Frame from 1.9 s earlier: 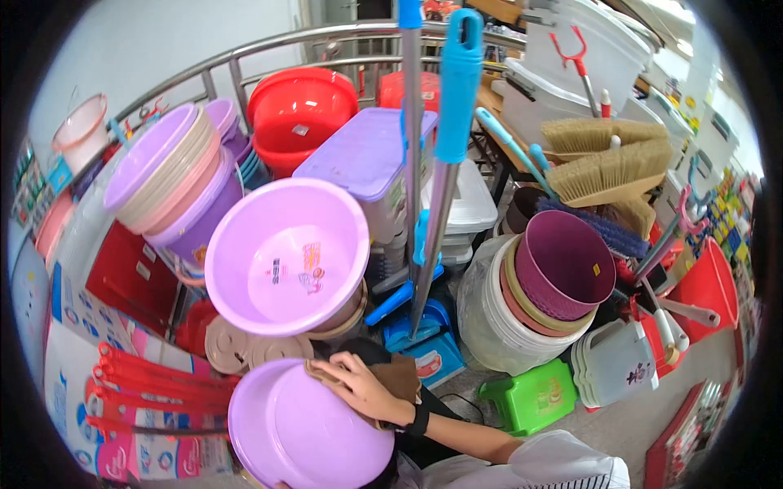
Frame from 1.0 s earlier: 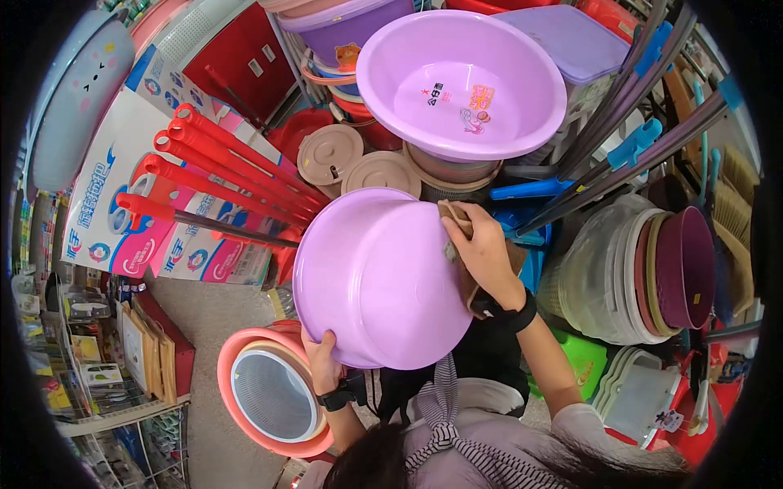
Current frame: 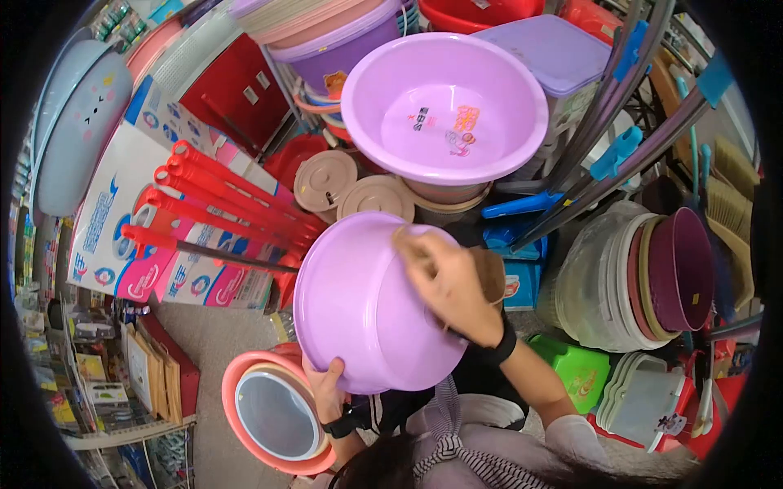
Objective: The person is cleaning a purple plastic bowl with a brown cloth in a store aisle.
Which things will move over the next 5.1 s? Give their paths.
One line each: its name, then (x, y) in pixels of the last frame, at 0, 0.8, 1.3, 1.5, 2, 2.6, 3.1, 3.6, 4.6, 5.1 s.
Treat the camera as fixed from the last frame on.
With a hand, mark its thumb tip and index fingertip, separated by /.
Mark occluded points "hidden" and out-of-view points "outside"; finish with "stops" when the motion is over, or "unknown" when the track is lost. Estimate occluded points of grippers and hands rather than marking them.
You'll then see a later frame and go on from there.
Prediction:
brown cloth: (462, 269) (449, 276) (457, 279) (454, 279) (457, 274) (480, 288) (464, 277) (485, 282) (475, 281) (474, 297)
right hand: (410, 266)/(405, 245) (434, 247)/(430, 231) (421, 259)/(419, 233) (413, 263)/(415, 239) (420, 253)/(420, 229) (466, 260)/(469, 246) (444, 257)/(446, 233) (467, 270)/(471, 252) (436, 269)/(434, 251) (426, 324)/(414, 304)

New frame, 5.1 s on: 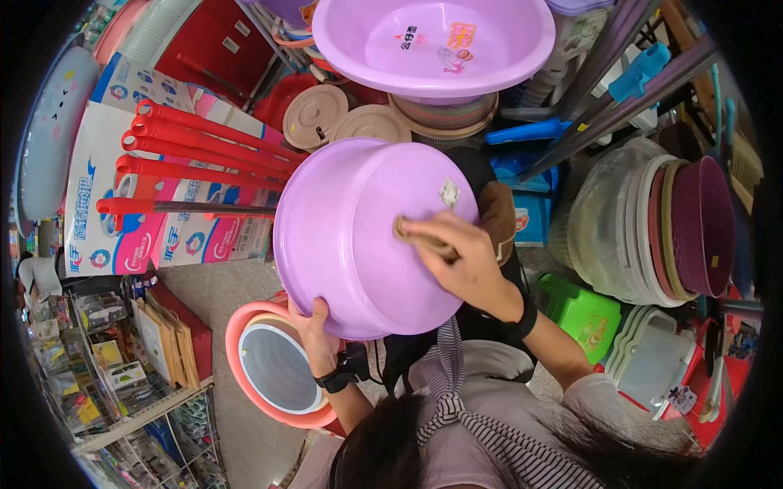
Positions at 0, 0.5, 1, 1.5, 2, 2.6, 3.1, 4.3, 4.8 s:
brown cloth: (477, 230) (486, 240) (487, 233) (484, 232) (476, 239) (465, 219) (471, 210) (479, 223) (500, 216)
left hand: (318, 301)/(304, 275) (315, 305)/(300, 280) (308, 297)/(296, 272) (312, 300)/(298, 274) (310, 301)/(299, 274) (314, 301)/(301, 278) (327, 311)/(308, 284) (326, 316)/(310, 289) (319, 316)/(304, 290)
right hand: (423, 262)/(407, 239) (431, 299)/(417, 281) (435, 279)/(424, 258) (426, 243)/(420, 217) (403, 288)/(386, 266) (440, 188)/(438, 164) (381, 212)/(374, 176) (459, 185)/(456, 165) (478, 213)/(478, 200)

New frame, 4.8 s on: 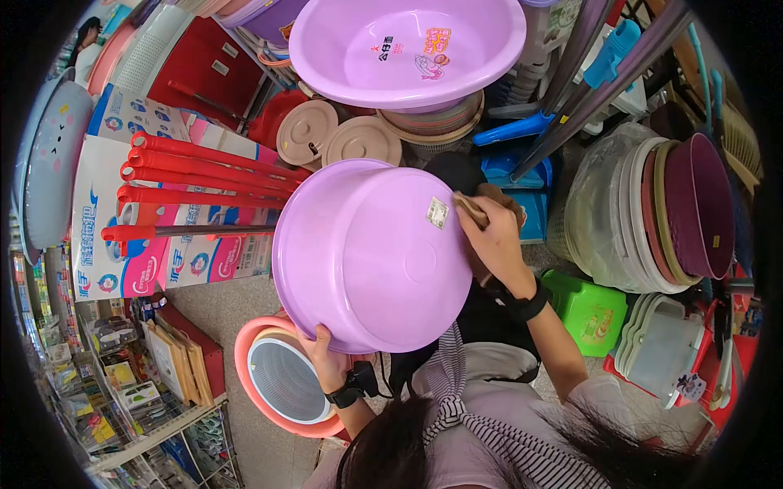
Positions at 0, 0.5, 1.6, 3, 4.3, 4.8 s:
purple plastic basin: (372, 256) (367, 254) (352, 256) (348, 248) (350, 242) (355, 237)
brown cloth: (487, 218) (491, 217) (457, 243) (454, 271) (436, 281) (422, 287)
left hand: (317, 327)/(304, 303) (304, 321)/(299, 299) (288, 325)/(294, 307) (291, 319)/(292, 297) (310, 314)/(302, 293) (315, 308)/(304, 285)
right hand: (465, 216)/(465, 203) (463, 239)/(466, 225) (434, 214)/(422, 201) (419, 331)/(397, 311) (398, 326)/(366, 309) (362, 317)/(338, 300)

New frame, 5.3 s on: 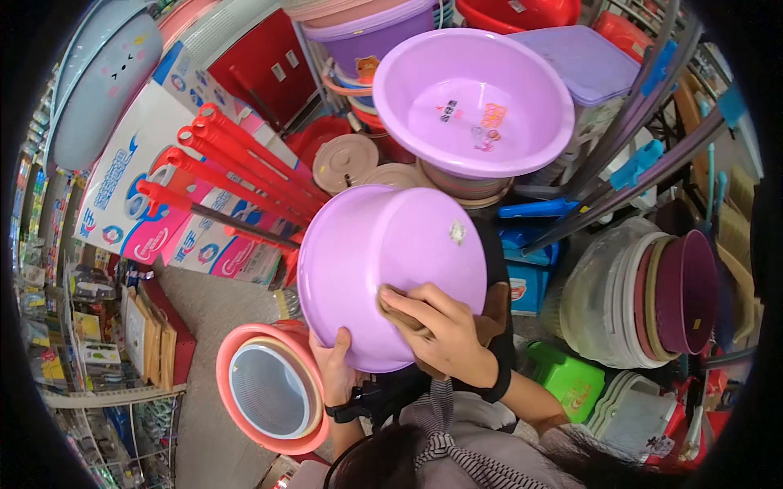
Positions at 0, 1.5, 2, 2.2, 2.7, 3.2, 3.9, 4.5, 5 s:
brown cloth: (453, 320) (431, 343) (424, 336) (425, 339) (443, 333) (423, 340) (427, 350) (421, 342) (423, 344)
right hand: (400, 324)/(385, 294) (409, 358)/(387, 344) (411, 332)/(390, 312) (418, 336)/(397, 320) (428, 332)/(424, 305) (417, 341)/(405, 314) (418, 350)/(406, 330) (412, 338)/(399, 319) (414, 343)/(400, 322)

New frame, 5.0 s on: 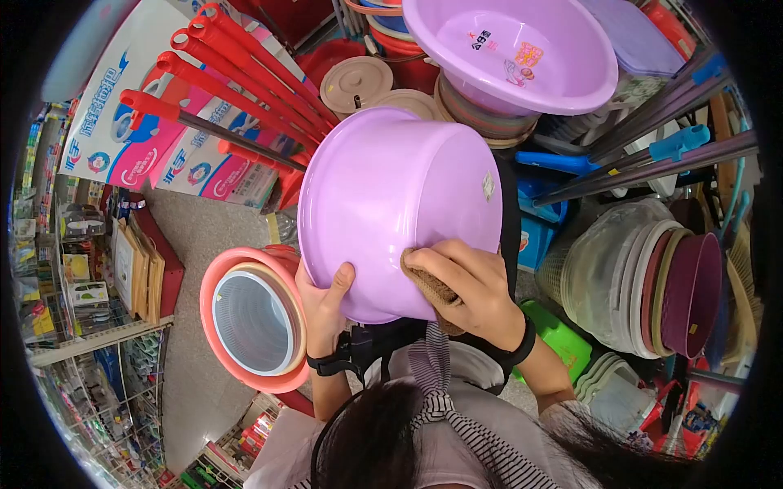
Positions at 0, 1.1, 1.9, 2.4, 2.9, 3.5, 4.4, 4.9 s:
brown cloth: (434, 284) (476, 250) (468, 257) (462, 259) (475, 260) (459, 242) (463, 250) (477, 259)
right hand: (423, 280)/(412, 253) (461, 267)/(477, 252) (440, 300)/(434, 272) (436, 301)/(429, 284) (465, 261)/(470, 244) (430, 271)/(431, 253) (436, 274)/(436, 256) (487, 252)/(488, 234)

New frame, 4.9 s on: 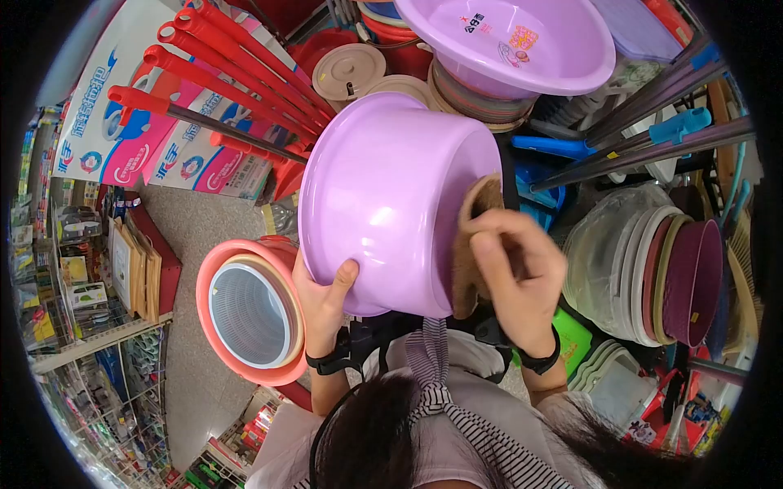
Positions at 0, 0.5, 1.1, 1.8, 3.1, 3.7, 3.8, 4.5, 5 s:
purple plastic basin: (398, 204) (402, 203) (405, 204) hidden (405, 206) (402, 204) (399, 205) (417, 216) (427, 263)
brown cloth: (473, 242) (463, 258) (467, 261) (454, 263) (470, 254) (462, 252) (459, 258) (553, 200) (452, 226)
left hand: (355, 262)/(328, 229) (362, 267)/(334, 230) (375, 268)/(341, 229) unknown
right hand: (485, 235)/(485, 216) (442, 268)/(453, 253) (449, 268)/(469, 262) (436, 271)/(449, 262) (449, 263)/(459, 252) (445, 254)/(453, 243) (432, 276)/(439, 263) (625, 217)/(614, 145) (423, 192)/(403, 170)

